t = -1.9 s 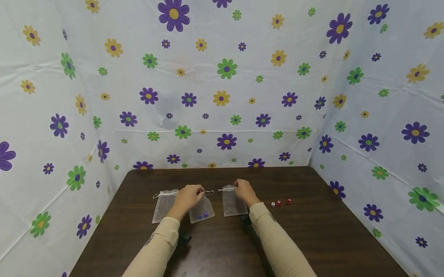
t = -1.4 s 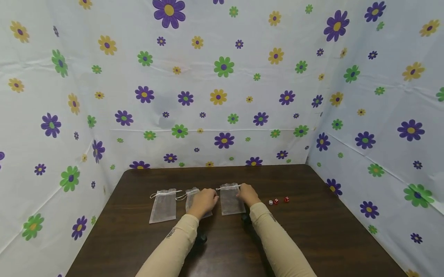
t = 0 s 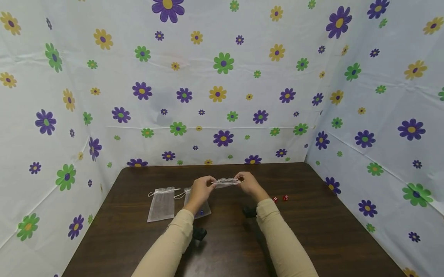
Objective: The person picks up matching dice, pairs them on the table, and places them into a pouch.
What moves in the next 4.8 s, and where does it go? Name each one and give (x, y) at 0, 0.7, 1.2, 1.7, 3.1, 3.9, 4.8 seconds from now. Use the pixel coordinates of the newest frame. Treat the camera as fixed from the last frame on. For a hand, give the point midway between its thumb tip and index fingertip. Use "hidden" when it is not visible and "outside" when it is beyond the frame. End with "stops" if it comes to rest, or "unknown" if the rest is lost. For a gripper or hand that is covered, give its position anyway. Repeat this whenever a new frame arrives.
sheer white drawstring pouch: (226, 183) (226, 193) (226, 194) (226, 194) (226, 198) stops
left hand: (217, 185) (217, 202) (215, 201) (220, 191) (220, 197) stops
right hand: (237, 186) (236, 200) (236, 201) (237, 201) (236, 205) (252, 193) (251, 196)

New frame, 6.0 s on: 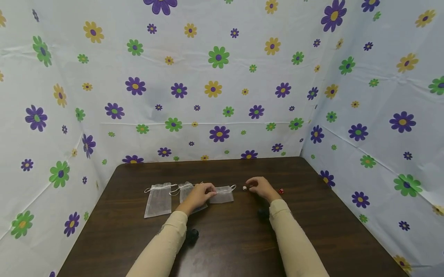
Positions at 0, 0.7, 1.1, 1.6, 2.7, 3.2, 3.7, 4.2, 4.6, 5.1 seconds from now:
right hand: (249, 188) (263, 194) (255, 187) (246, 188) (244, 188) (244, 186) (241, 187) (241, 187) (238, 182) (229, 176)

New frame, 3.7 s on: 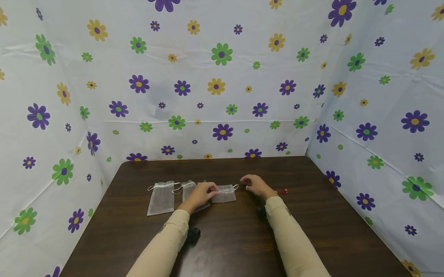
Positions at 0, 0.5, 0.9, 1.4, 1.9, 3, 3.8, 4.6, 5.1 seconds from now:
right hand: (244, 187) (244, 187) (241, 182) (232, 175) (222, 182) (247, 187) (247, 190) (232, 179) (222, 186)

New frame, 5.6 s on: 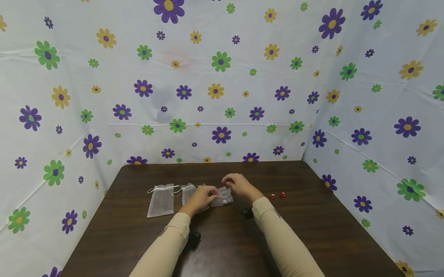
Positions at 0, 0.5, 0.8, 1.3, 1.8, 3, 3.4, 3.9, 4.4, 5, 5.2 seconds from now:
sheer white drawstring pouch: (222, 197) (224, 197) (225, 195) (226, 192) (224, 193) (226, 191) (224, 190) (222, 190) (215, 191) stops
left hand: (218, 199) (217, 198) (214, 193) (213, 182) (213, 178) (206, 180) (205, 181) (203, 179) (193, 175) (160, 183) (155, 186)
right hand: (224, 185) (225, 196) (226, 191) (227, 181) (230, 176) (239, 180) (238, 179) (237, 177) (235, 174) (207, 179) (198, 183)

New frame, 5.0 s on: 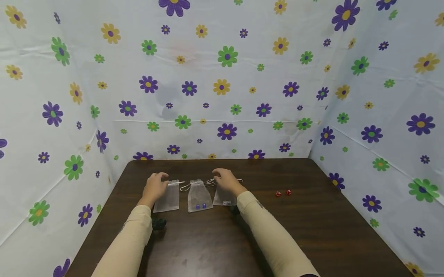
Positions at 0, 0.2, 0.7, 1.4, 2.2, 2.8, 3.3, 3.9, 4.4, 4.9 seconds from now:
sheer white drawstring pouch: (169, 197) (167, 197) (167, 199) (171, 193) (166, 187) (165, 188) (164, 198) stops
left hand: (166, 179) (161, 183) (165, 187) (160, 182) (158, 189) (157, 192) (157, 203) (158, 205) (156, 205) (153, 203)
right hand: (213, 176) (203, 180) (194, 185) (173, 180) (170, 184) (170, 191) (172, 202) (173, 202) (207, 178) (266, 180)

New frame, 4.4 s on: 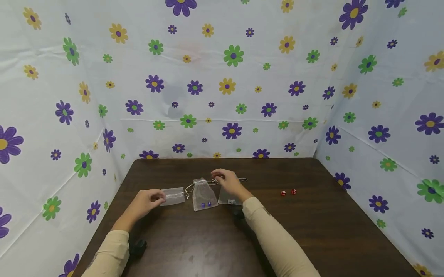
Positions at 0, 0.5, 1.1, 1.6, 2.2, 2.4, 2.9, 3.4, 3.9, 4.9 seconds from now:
red die: (283, 193) (283, 193) hidden hidden hidden (261, 186) stops
right hand: (213, 177) (271, 180) (278, 191) (264, 185) (258, 187) (257, 187) (267, 178) (287, 182) (290, 189) (271, 185)

